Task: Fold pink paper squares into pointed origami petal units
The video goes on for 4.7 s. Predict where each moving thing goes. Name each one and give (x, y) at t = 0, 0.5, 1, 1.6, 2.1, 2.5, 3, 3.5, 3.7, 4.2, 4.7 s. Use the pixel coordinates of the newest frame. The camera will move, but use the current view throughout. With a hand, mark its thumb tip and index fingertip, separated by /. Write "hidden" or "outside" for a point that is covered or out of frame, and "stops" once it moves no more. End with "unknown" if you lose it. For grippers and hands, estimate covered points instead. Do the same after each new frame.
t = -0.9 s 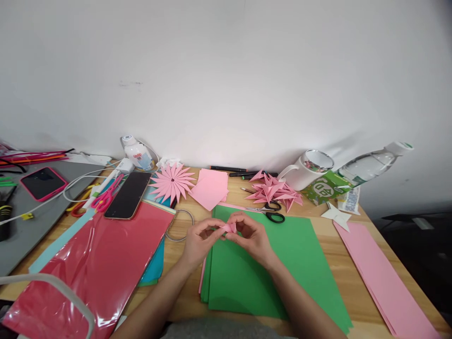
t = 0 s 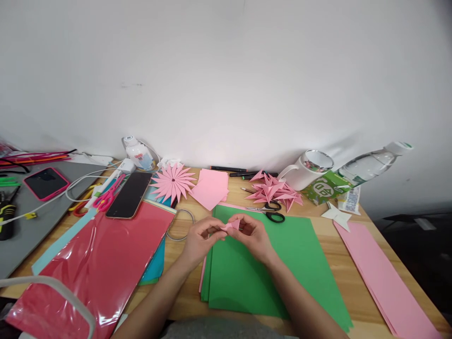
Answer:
folded pink paper petal: (230, 227) (227, 226) (225, 229) (225, 230) stops
left hand: (229, 233)/(227, 230) (221, 228)/(223, 233) (219, 226)/(222, 231) (224, 227)/(221, 228) (225, 228)/(222, 232) (228, 233)/(224, 227) (222, 225)/(223, 228) (222, 225)/(220, 226) (220, 223)/(221, 226) (222, 225)/(222, 226) (224, 228)/(223, 223)
right hand: (228, 231)/(229, 225) (225, 231)/(223, 219) (225, 233)/(223, 232) (226, 230)/(225, 232) (226, 231)/(221, 233) (226, 232)/(225, 231) (227, 234)/(227, 235) (226, 234)/(224, 237) (226, 235)/(223, 239) (226, 235)/(219, 234) (226, 234)/(223, 233)

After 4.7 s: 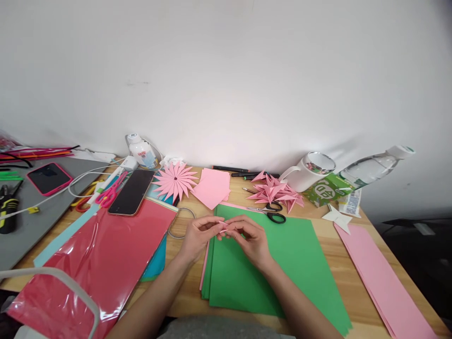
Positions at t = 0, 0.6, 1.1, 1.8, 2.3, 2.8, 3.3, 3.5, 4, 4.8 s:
folded pink paper petal: (224, 230) (222, 230) (221, 232) (220, 234) (225, 231) (227, 227) (230, 229) (229, 231) (220, 222) (287, 201)
left hand: (226, 226)/(225, 222) (224, 226)/(224, 222) (223, 224)/(224, 223) (223, 224)/(220, 221) (223, 225)/(222, 222) (228, 230)/(226, 226) (225, 225)/(223, 232) (224, 225)/(222, 231) (213, 216)/(210, 219) (211, 218)/(218, 212)
right hand: (228, 232)/(225, 232) (227, 235)/(224, 236) (226, 235)/(222, 237) (224, 237)/(221, 238) (226, 232)/(225, 230) (229, 230)/(227, 230) (227, 231)/(228, 228) (226, 231)/(229, 235) (228, 225)/(231, 232) (272, 205)/(269, 194)

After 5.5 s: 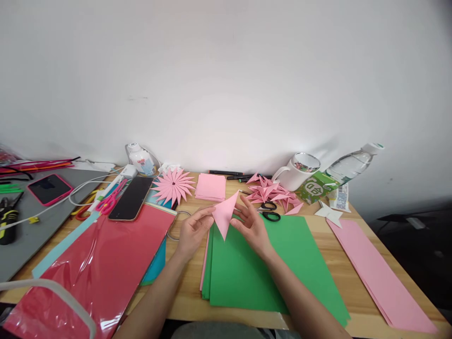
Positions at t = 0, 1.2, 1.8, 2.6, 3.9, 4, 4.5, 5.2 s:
pink paper square: (225, 214) (222, 223) (219, 223) (218, 223) (221, 216) (221, 216) (221, 219) (222, 222)
left hand: (214, 219)/(216, 210) (224, 224)/(222, 215) (212, 217)/(214, 213) (213, 216)/(221, 215) (212, 218)/(215, 217) (214, 219)/(215, 216) (218, 222)/(213, 211) (220, 223)/(216, 214)
right hand: (232, 221)/(240, 195) (238, 215)/(232, 198) (241, 213)/(238, 200) (235, 223)/(235, 220) (230, 223)/(237, 230) (231, 223)/(236, 225) (229, 225)/(233, 215) (233, 217)/(234, 224)

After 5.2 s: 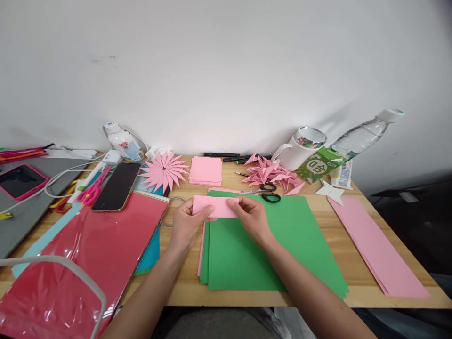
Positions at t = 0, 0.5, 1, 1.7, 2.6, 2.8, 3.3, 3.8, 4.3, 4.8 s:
pink paper square: (216, 207) (217, 207) (217, 207) (216, 207) (216, 208) (216, 208) (217, 208) (217, 208) (219, 206) (232, 222)
left hand: (215, 208)/(210, 199) (215, 209)/(211, 200) (214, 208)/(212, 201) (214, 208)/(211, 201) (213, 206)/(212, 200) (210, 204)/(211, 201) (206, 202)/(210, 202) (205, 202)/(208, 199) (207, 203)/(208, 204) (215, 224)/(223, 228)
right hand: (228, 202)/(230, 209) (229, 202)/(232, 210) (229, 202)/(231, 210) (230, 201)/(231, 209) (231, 201)/(233, 210) (231, 201)/(233, 210) (231, 201)/(233, 209) (232, 201)/(232, 209) (234, 200)/(234, 201) (253, 226)/(247, 226)

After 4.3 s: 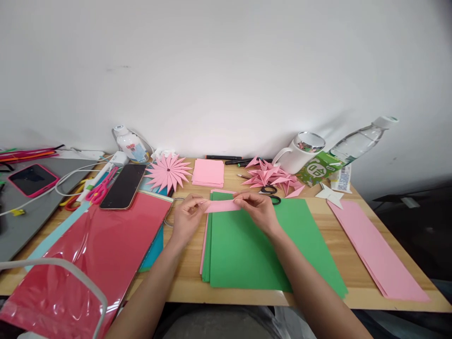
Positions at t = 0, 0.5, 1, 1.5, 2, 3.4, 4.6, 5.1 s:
pink paper square: (222, 206) (234, 221) (234, 233) (236, 233) (236, 232) (234, 232) (230, 230) (231, 231)
left hand: (210, 203)/(211, 204) (218, 223)/(225, 227) (222, 251)/(218, 243) (225, 235)/(229, 235) (226, 239)/(236, 230) (225, 239)/(233, 229) (218, 236)/(219, 228) (229, 227)/(225, 232)
right hand: (236, 200)/(235, 202) (254, 225)/(248, 226) (255, 247)/(246, 248) (267, 244)/(249, 243) (260, 250)/(244, 248) (273, 238)/(259, 226) (244, 229)/(241, 220) (236, 220)/(239, 224)

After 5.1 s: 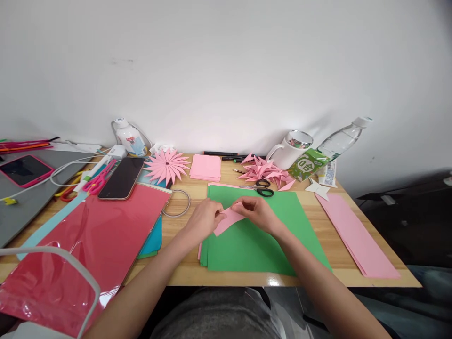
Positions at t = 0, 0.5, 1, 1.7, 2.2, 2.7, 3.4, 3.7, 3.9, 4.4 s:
pink paper square: (227, 219) (223, 198) (210, 184) (217, 198) (219, 199) (216, 200) (212, 200) stops
black-handled scissors: (258, 188) (258, 188) (258, 191) (234, 190) (239, 192) (240, 191) (229, 209) stops
left hand: (226, 216)/(222, 220) (224, 199)/(214, 204) (212, 185)/(212, 188) (208, 188)/(215, 193) (221, 192)/(218, 201) (214, 190)/(214, 197) (210, 188)/(208, 197) stops
right hand: (233, 208)/(235, 213) (258, 181)/(255, 184) (267, 191)/(258, 184) (227, 195)/(222, 194) (226, 204)/(231, 191) (228, 199)/(228, 189) (217, 222)/(219, 211) (217, 221)/(222, 212) (217, 221)/(224, 212) (217, 220)/(220, 213)

